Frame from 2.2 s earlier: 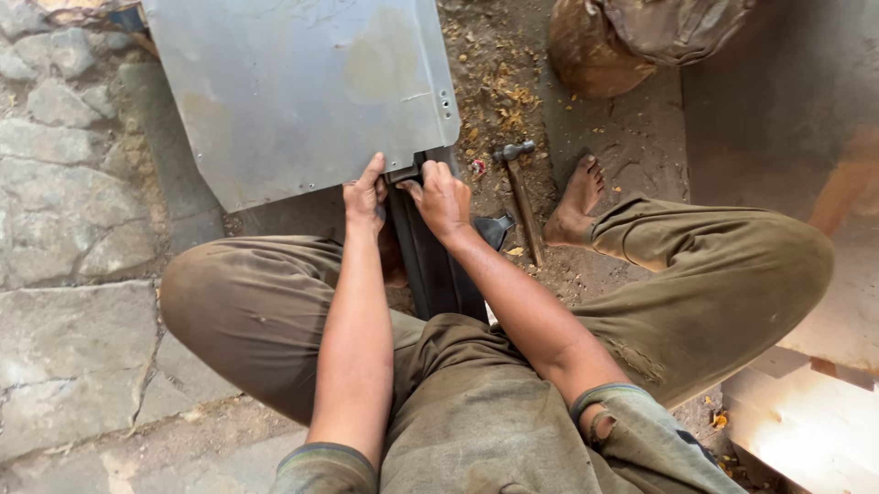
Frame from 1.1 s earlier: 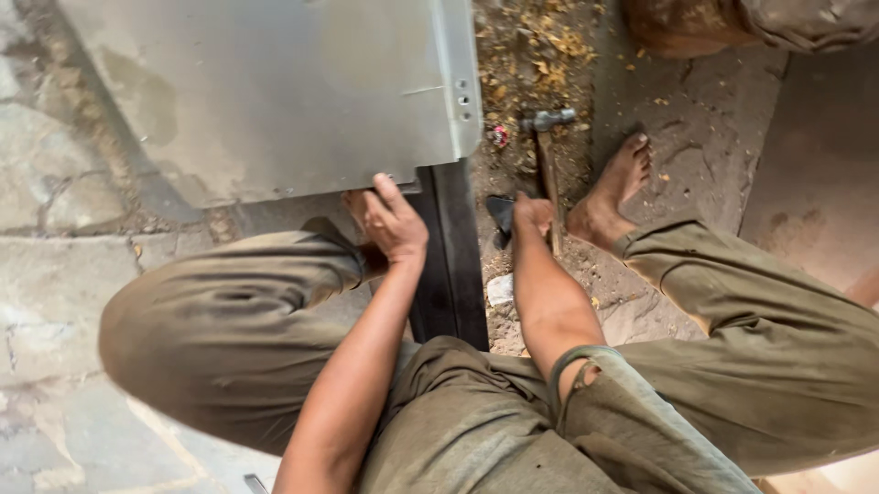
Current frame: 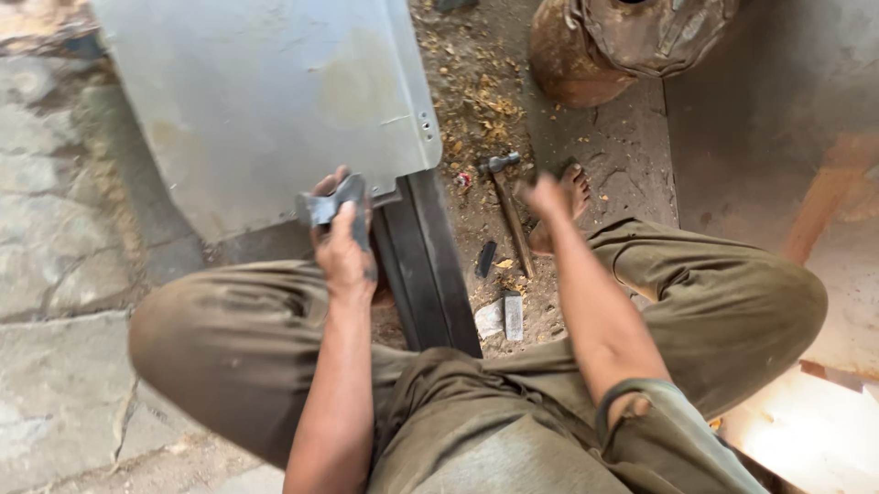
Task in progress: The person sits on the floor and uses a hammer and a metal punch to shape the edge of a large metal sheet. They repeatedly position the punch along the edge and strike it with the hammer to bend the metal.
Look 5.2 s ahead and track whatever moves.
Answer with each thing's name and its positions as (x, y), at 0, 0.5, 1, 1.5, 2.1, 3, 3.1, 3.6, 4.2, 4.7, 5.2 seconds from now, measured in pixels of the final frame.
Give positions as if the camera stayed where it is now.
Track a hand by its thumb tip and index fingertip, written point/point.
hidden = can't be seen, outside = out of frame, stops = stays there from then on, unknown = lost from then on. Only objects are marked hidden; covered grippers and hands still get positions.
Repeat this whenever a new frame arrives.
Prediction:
large grey metal sheet: (275, 89) (275, 89) (275, 89) (275, 89) (275, 89) (310, 125) (312, 127) (316, 128) (305, 119) stops
ball-peen hammer with wooden handle: (510, 209) (503, 208) (547, 169) (762, 275) (620, 248) (589, 236) (588, 237) (583, 241) (573, 240) (575, 246) (568, 246)
dark wide-bladed metal punch: (336, 206) (337, 194) (330, 163) (328, 193) (375, 234) (384, 217) (385, 218) (384, 213) (394, 227) (411, 152) (412, 151)
left hand: (350, 209)/(331, 179) (338, 188)/(325, 158) (327, 165)/(305, 143) (313, 201)/(306, 180) (360, 209)/(356, 209) (370, 194)/(360, 195) (372, 194)/(362, 194) (371, 190)/(363, 190) (375, 203)/(379, 202) (422, 158)/(399, 136) (426, 160)/(401, 137)
right hand: (521, 189)/(540, 190) (504, 230)/(517, 224) (531, 169)/(532, 181) (700, 379)/(686, 342) (594, 328)/(597, 304) (572, 306)/(575, 284) (570, 304)/(573, 281) (568, 302)/(571, 281) (562, 299)/(564, 279) stops

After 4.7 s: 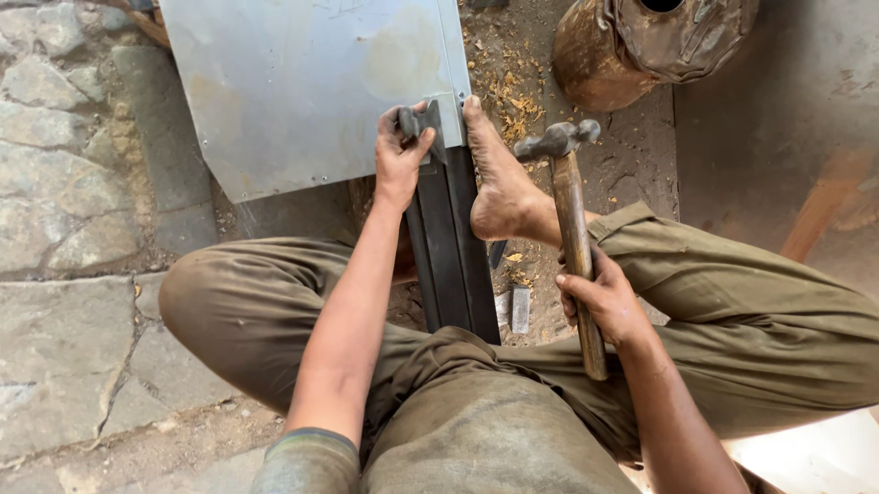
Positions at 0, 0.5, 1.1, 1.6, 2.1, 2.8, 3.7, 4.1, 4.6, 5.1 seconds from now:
ball-peen hammer with wooden handle: (573, 226) (566, 227) (562, 231) (584, 199) (593, 198) (600, 213) (599, 212) (602, 216) (605, 205) (591, 210)
dark wide-bladed metal punch: (419, 126) (420, 126) (425, 132) (462, 127) (460, 121) (464, 130) (464, 115) (463, 120) (473, 136) (470, 137)
left hand: (431, 131)/(409, 107) (434, 134)/(411, 110) (445, 138)/(419, 111) (475, 139)/(459, 103) (465, 123)/(452, 83) (474, 144)/(464, 104) (476, 137)/(463, 96) (474, 133)/(460, 95) (470, 138)/(458, 106) (467, 139)/(456, 104)
right hand: (559, 278)/(561, 260) (554, 277)/(556, 262) (552, 280)/(555, 266) (564, 259)/(566, 243) (575, 249)/(576, 235) (576, 262)/(582, 250) (576, 272)/(579, 255) (575, 271)/(581, 255) (578, 256)/(582, 237) (566, 263)/(571, 246)

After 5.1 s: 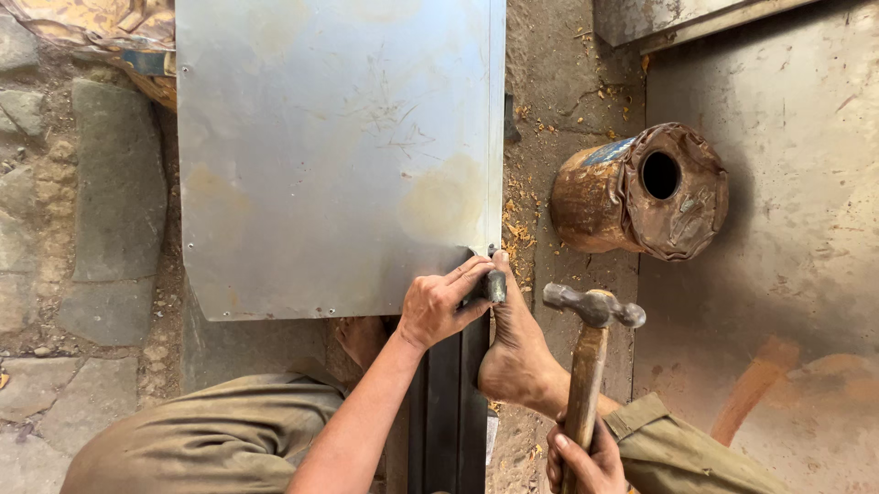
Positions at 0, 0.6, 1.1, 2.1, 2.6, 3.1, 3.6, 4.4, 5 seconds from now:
large grey metal sheet: (341, 148) (341, 148) (341, 148) (341, 148) (341, 148) (341, 148) (330, 185) (330, 202) (329, 209)
ball-peen hammer with wooden handle: (585, 384) (579, 387) outside outside (651, 408) (637, 490) outside (516, 326) (562, 377)
dark wide-bladed metal punch: (486, 287) (489, 288) (482, 310) (476, 308) (475, 315) (449, 402) (420, 422) stops
left hand: (491, 301)/(489, 264) (496, 296)/(490, 262) (486, 302)/(478, 262) (472, 299)/(471, 265) (468, 293)/(454, 259) (449, 359)/(414, 334) (402, 293)/(399, 278) (407, 286)/(409, 277) (407, 285)/(411, 279)
right hand: (557, 439)/(559, 415) (556, 440)/(560, 416) outside outside/(668, 492) (628, 462)/(594, 448) outside outside (529, 370)/(522, 362) (538, 413)/(524, 405)

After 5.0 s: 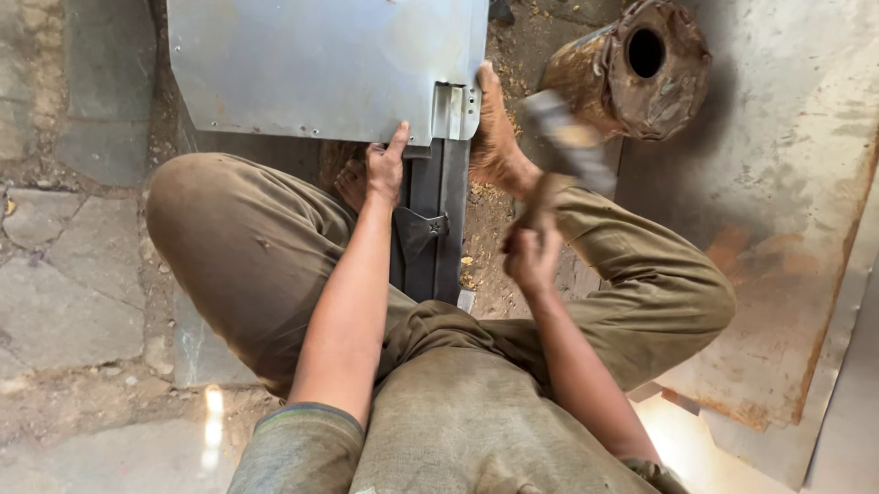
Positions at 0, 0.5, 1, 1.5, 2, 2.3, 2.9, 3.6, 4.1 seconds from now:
large grey metal sheet: (327, 66) (333, 59) (328, 51) (332, 46) (332, 45) (331, 53) (333, 45) (340, 28) (345, 24)
ball-peen hammer with wooden handle: (547, 189) (503, 189) (554, 177) (528, 208) (569, 231) (559, 265) (562, 246) (787, 304) (732, 279)
left hand: (403, 131)/(407, 133) (405, 133)/(403, 130) (404, 132)/(403, 134) (405, 129)/(402, 127) (405, 128)/(403, 135) (405, 129)/(402, 126) (406, 129)/(403, 127) (402, 128)/(398, 129) (397, 125)/(387, 127)
right hand: (524, 220)/(511, 225) (508, 203)/(501, 213) (507, 192)/(498, 193) (499, 189)/(493, 208) (505, 206)/(496, 216) (502, 217)/(494, 229) (496, 188)/(486, 204) (499, 198)/(492, 211) (494, 212)/(490, 222)

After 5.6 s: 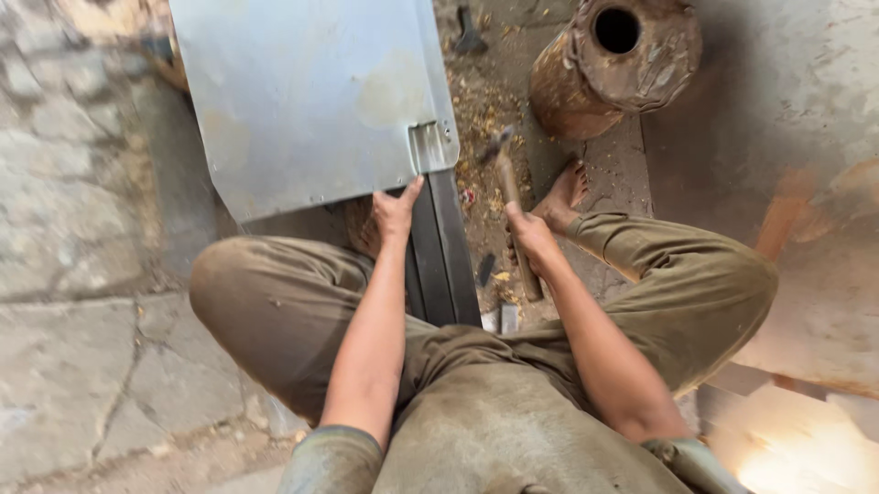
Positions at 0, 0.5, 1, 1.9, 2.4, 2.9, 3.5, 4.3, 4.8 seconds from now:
large grey metal sheet: (319, 93) (343, 68) (343, 68) outside (806, 99) (771, 23) (596, 76) (533, 139) (512, 129)
ball-peen hammer with wooden handle: (510, 192) (515, 234) stops
dark steel die block with hole: hidden (386, 240) (518, 216) (476, 228) stops
left hand: (417, 181)/(390, 182) (407, 253)/(391, 270) (533, 253)/(487, 242) (236, 129)/(214, 144) (508, 164)/(485, 192) (581, 176)/(572, 194) (481, 110)/(455, 111) (436, 158)/(395, 159) (396, 115)/(376, 106)
right hand: (507, 211)/(506, 229) (483, 224)/(488, 217) (520, 212)/(495, 210) (493, 82)/(479, 93) outside (853, 126)/outside (480, 220)/(498, 202) (587, 200)/(574, 206) (594, 196)/(579, 195)

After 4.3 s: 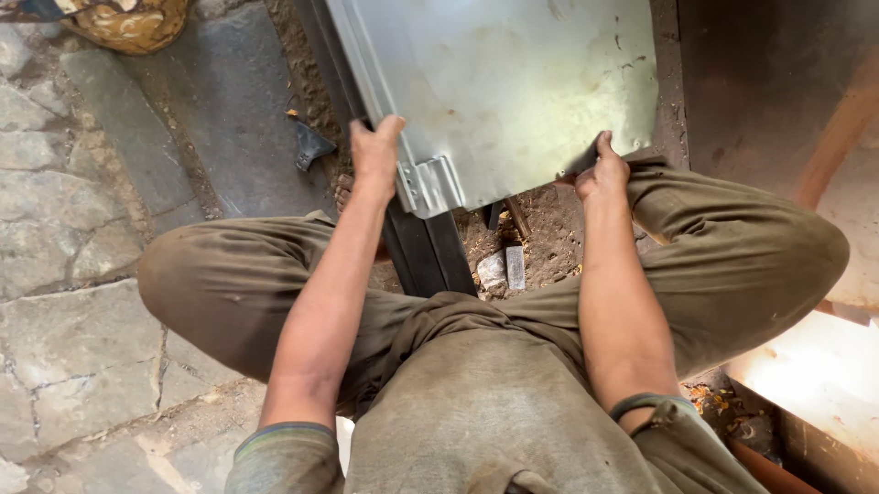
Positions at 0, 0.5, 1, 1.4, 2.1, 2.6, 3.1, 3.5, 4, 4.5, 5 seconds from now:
large grey metal sheet: (508, 82) (475, 78) outside outside outside (491, 42) (500, 2) (485, 10) (506, 36) (514, 47) (500, 0)
ball-peen hammer with wooden handle: (518, 220) (518, 220) (518, 220) (518, 220) (518, 220) (518, 220) (518, 220) (518, 220) (518, 220) (518, 220) (528, 172)
flat grey rectangular metal block: (515, 268) (515, 268) (515, 268) (515, 268) (515, 268) (515, 268) (534, 248) (521, 217) (431, 169) (438, 167) (434, 160)
left hand: (398, 117)/(357, 118) (338, 73)/(318, 58) (336, 66)/(331, 67) (343, 79)/(340, 81) (343, 88)/(328, 85) (357, 43)/(344, 39) (362, 44)/(347, 36) (370, 29)/(351, 38) (403, 66)/(389, 89) (408, 69)/(382, 88) (409, 71)/(382, 92)
right hand: (603, 126)/(589, 132) (610, 124)/(595, 115) (696, 22)/(655, 45) outside outside (614, 194)/(623, 183) (513, 238)/(553, 225) (508, 218)/(527, 213) (418, 196)/(450, 177) (427, 198)/(455, 176) (516, 166)/(539, 179)

